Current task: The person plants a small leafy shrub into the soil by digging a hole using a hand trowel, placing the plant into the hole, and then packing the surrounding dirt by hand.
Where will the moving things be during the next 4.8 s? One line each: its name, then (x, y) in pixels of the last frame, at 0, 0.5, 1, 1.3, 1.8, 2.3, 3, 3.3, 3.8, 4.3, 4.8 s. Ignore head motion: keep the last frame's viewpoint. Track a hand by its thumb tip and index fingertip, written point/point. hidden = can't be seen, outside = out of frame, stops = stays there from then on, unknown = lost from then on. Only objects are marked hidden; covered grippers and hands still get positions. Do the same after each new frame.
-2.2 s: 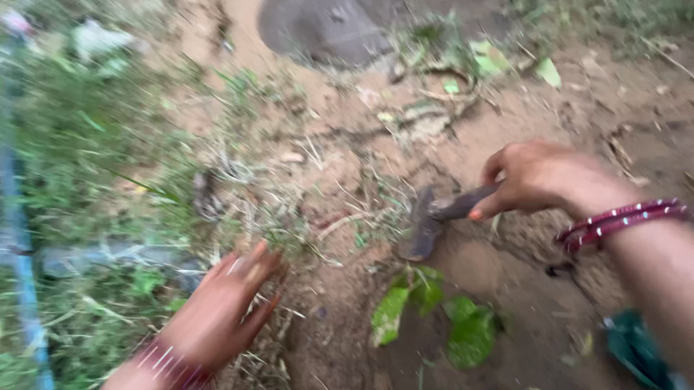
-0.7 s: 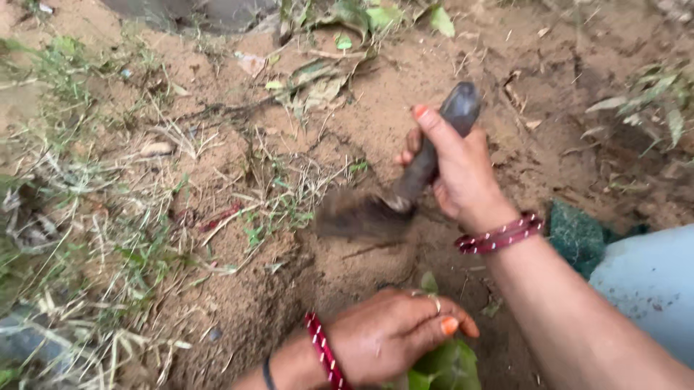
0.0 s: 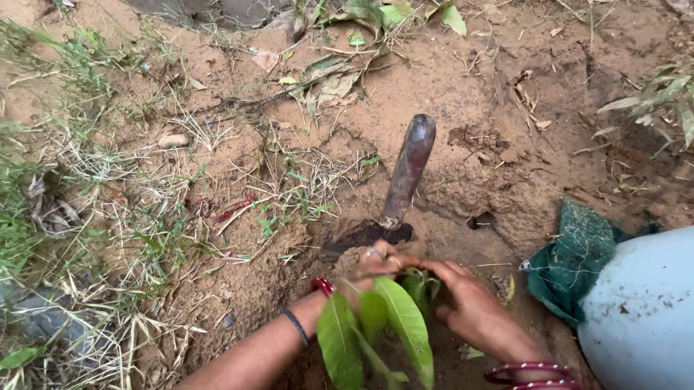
hand trowel with dark wooden handle: (399, 195) (399, 195) (399, 195) (399, 195) (399, 195) (399, 195) (379, 204) (368, 204) (374, 199) (382, 199) (407, 211)
small leafy shrub: (385, 325) (415, 308) (421, 335) (410, 324) (385, 320) (384, 325) (488, 332) (492, 331) (464, 348) (389, 329) (389, 329)
left hand: (404, 264)/(421, 273) (423, 298)/(427, 296) (416, 303)/(401, 294) (420, 319)/(419, 307) (404, 300)/(402, 273) (406, 302)/(410, 294) (516, 371)/(454, 308) (490, 347)/(477, 314) (474, 374)/(476, 312) (369, 352)/(391, 320) (287, 221)/(279, 184)
right hand: (442, 315)/(421, 263) (487, 285)/(468, 261) (440, 325)/(425, 309) (449, 335)/(434, 293) (470, 329)/(457, 317) (480, 333)/(477, 330) (362, 226)/(385, 166) (343, 178)/(379, 153) (338, 170)/(349, 167) (359, 173)/(372, 180) (408, 175)/(417, 192)

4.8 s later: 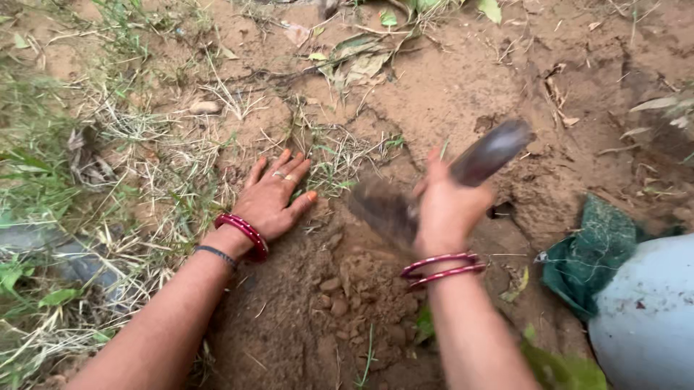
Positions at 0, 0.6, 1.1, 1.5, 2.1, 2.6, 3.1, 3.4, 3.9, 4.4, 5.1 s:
hand trowel with dark wooden handle: (434, 193) (401, 187) (378, 202) (359, 212) (458, 136) (452, 171) (486, 174) (482, 161) (446, 152) (437, 157) (511, 197)
right hand: (437, 157)/(444, 175) (401, 161)/(415, 157) (368, 183)/(375, 175) (346, 205)/(352, 195) (409, 154)/(419, 139) (447, 154)/(457, 154) (485, 148)/(494, 145) (483, 140)/(492, 135) (438, 127)/(441, 123) (428, 150)/(438, 139) (504, 168)/(517, 173)

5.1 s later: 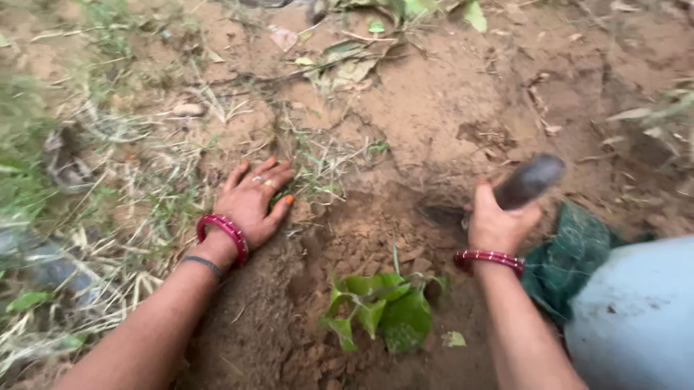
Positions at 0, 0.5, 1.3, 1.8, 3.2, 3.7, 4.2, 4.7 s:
hand trowel with dark wooden handle: (488, 203) (501, 220) (526, 223) (534, 218) (392, 168) (378, 239) (378, 219) (427, 185)
small leafy shrub: (382, 309) (382, 309) (382, 309) (382, 309) (423, 302) (393, 326) (393, 331) (394, 341)
left hand: (287, 201)/(288, 174) (359, 243)/(385, 206) (370, 255)/(373, 223) (369, 256)/(367, 229) (485, 311)/(476, 280) (486, 321)/(481, 288) (469, 346)/(476, 307) (352, 325)/(361, 301)
right hand: (482, 174)/(495, 179) (486, 200)/(498, 205) (509, 204)/(515, 207) (534, 194)/(537, 199) (372, 152)/(377, 150) (381, 194)/(385, 202) (369, 193)/(374, 186) (427, 156)/(436, 153)

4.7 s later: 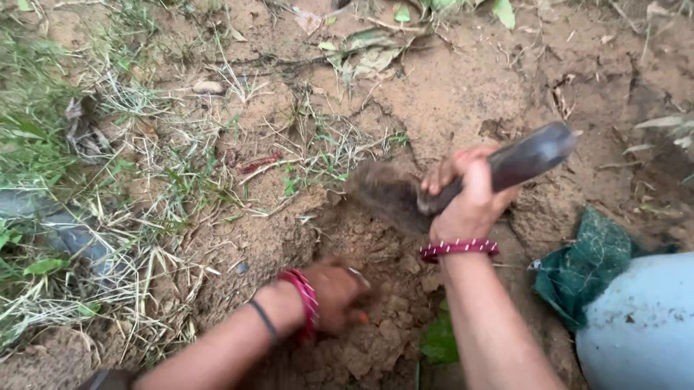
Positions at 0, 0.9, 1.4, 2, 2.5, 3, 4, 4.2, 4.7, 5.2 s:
hand trowel with dark wooden handle: (455, 187) (459, 211) (419, 243) (398, 285) (417, 289) (386, 285) (468, 164) (504, 127) (422, 152) (406, 174)
left hand: (363, 322)/(373, 298) (240, 124)/(296, 150) (259, 150)/(297, 163) (243, 126)/(303, 159) (355, 217)/(350, 230) (214, 111)/(286, 143) (355, 169)/(341, 150) (340, 158)/(341, 149) (329, 151)/(340, 138) (317, 146)/(340, 145)
right hand: (458, 157)/(468, 156) (434, 176)/(457, 189) (430, 216)/(429, 224) (424, 247)/(434, 249) (409, 256)/(423, 266) (378, 244)/(398, 254) (471, 152)/(486, 141) (512, 121)/(529, 103) (419, 124)/(423, 125) (393, 151)/(401, 155)

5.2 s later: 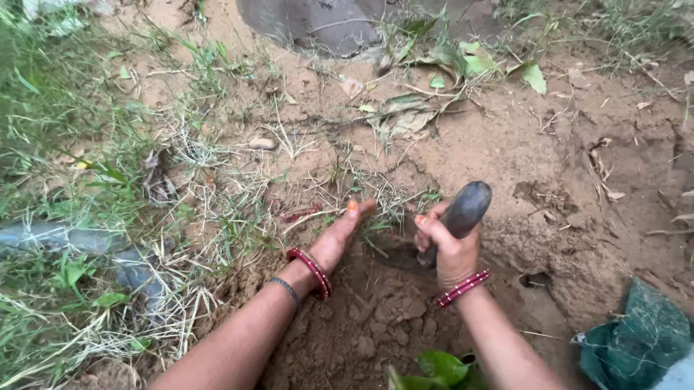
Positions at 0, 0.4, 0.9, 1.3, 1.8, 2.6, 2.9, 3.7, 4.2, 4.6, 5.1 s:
hand trowel with dark wooden handle: (437, 238) (488, 219) (484, 236) (459, 267) (474, 275) (543, 245) (552, 252) (538, 251) (476, 257) (547, 281) (671, 376)
left hand: (352, 207)/(374, 204) (353, 211)/(375, 210) (368, 220)/(381, 219) (374, 222)/(381, 221) (378, 219)/(386, 226) (391, 241)/(398, 230) (386, 247)/(383, 220) (389, 240)/(387, 225) (388, 235)/(389, 221) (388, 234)/(384, 220) (399, 251)/(389, 226)
right hand: (425, 216)/(432, 219) (478, 205)/(488, 201) (434, 232)/(445, 224) (436, 279)/(448, 254) (464, 273)/(475, 247) (542, 231)/(554, 223) (551, 231)/(553, 235) (529, 233)/(538, 225) (467, 261)/(468, 248) (525, 254)/(533, 258) (627, 337)/(674, 363)

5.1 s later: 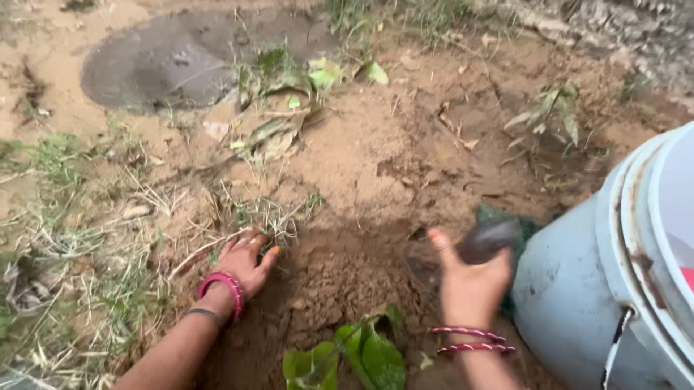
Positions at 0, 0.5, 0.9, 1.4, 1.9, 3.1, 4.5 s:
hand trowel with dark wooden handle: (461, 258) (493, 308) (451, 318) (414, 333) (375, 377) (505, 314) (415, 359)
left hand: (277, 252)/(267, 236) (351, 306)/(352, 280) (350, 315)/(344, 294) (344, 322)/(336, 298) (343, 326)/(342, 303) (318, 316)/(320, 328) (305, 362)/(300, 353)
right hand: (429, 244)/(461, 248) (452, 301)/(482, 310) (430, 310)/(452, 302) (393, 348)/(406, 329) (370, 383)/(378, 359) (480, 292)/(497, 300) (372, 371)/(386, 364)

